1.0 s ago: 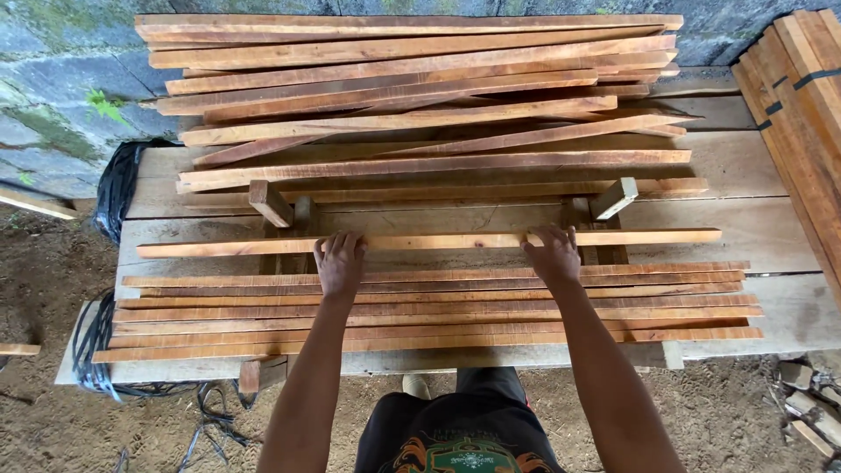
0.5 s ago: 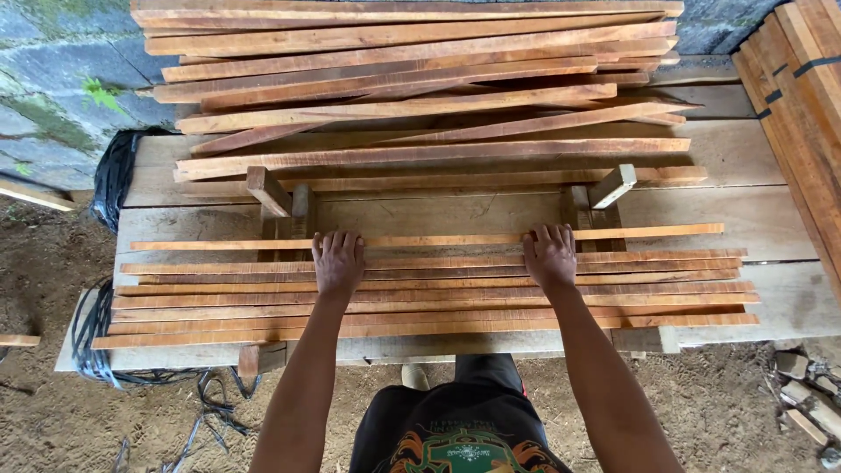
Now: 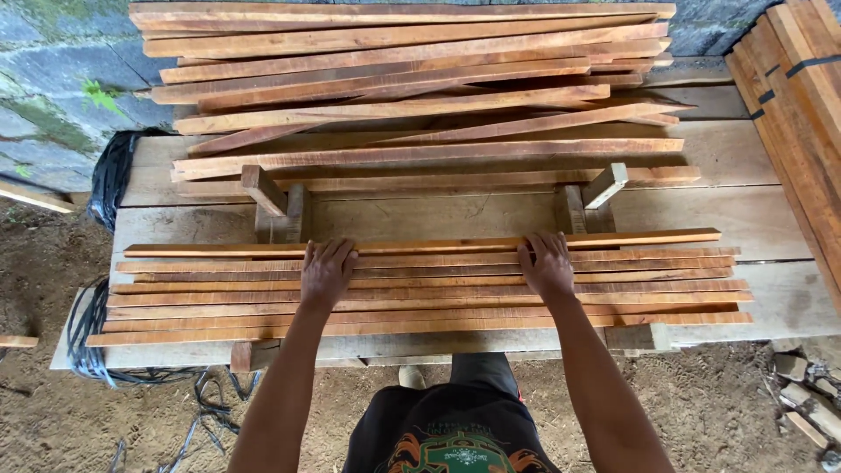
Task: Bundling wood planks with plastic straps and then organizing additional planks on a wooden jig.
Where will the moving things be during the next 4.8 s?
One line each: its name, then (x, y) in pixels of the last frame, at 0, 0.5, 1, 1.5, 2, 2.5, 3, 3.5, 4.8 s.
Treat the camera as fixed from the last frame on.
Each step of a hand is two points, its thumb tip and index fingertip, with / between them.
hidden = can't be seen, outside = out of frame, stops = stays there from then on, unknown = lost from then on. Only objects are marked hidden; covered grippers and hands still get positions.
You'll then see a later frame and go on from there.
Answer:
light orange wooden plank: (423, 246) (419, 255) (417, 249) (412, 248) (429, 245) (422, 240) (424, 239) (422, 237) (423, 213)
left hand: (357, 253)/(352, 244) (349, 254)/(343, 256) (349, 257)/(347, 244) (354, 256)/(353, 244) (360, 255)/(358, 247) (359, 249)/(358, 240) (362, 254)/(345, 252) (355, 248)/(348, 244) (357, 244)/(349, 215)
right hand: (519, 245)/(526, 238) (517, 248)/(523, 247) (492, 254)/(510, 239) (480, 286)/(503, 244) (487, 277)/(504, 244) (490, 247)/(498, 231) (492, 246)/(494, 232) (496, 237)/(499, 231) (488, 248)/(504, 215)

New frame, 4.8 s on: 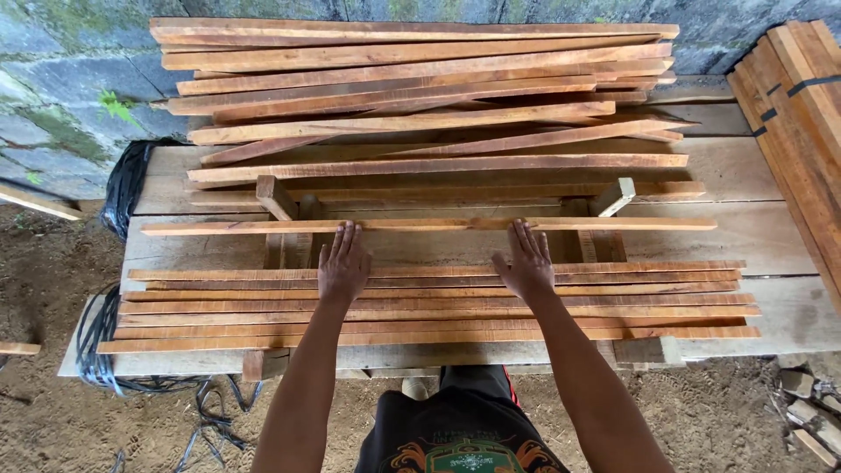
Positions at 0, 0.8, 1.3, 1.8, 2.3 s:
reddish-brown wooden plank: (436, 272) (447, 259) (441, 262) (435, 246) (426, 246)
left hand: (368, 254)/(359, 226) (389, 270)/(386, 260) (375, 270)/(378, 260) (364, 263)/(366, 251) (363, 269)/(365, 257)
right hand: (495, 256)/(510, 224) (497, 265)/(508, 246) (492, 269)/(512, 250) (493, 257)/(506, 240) (492, 255)/(508, 241)

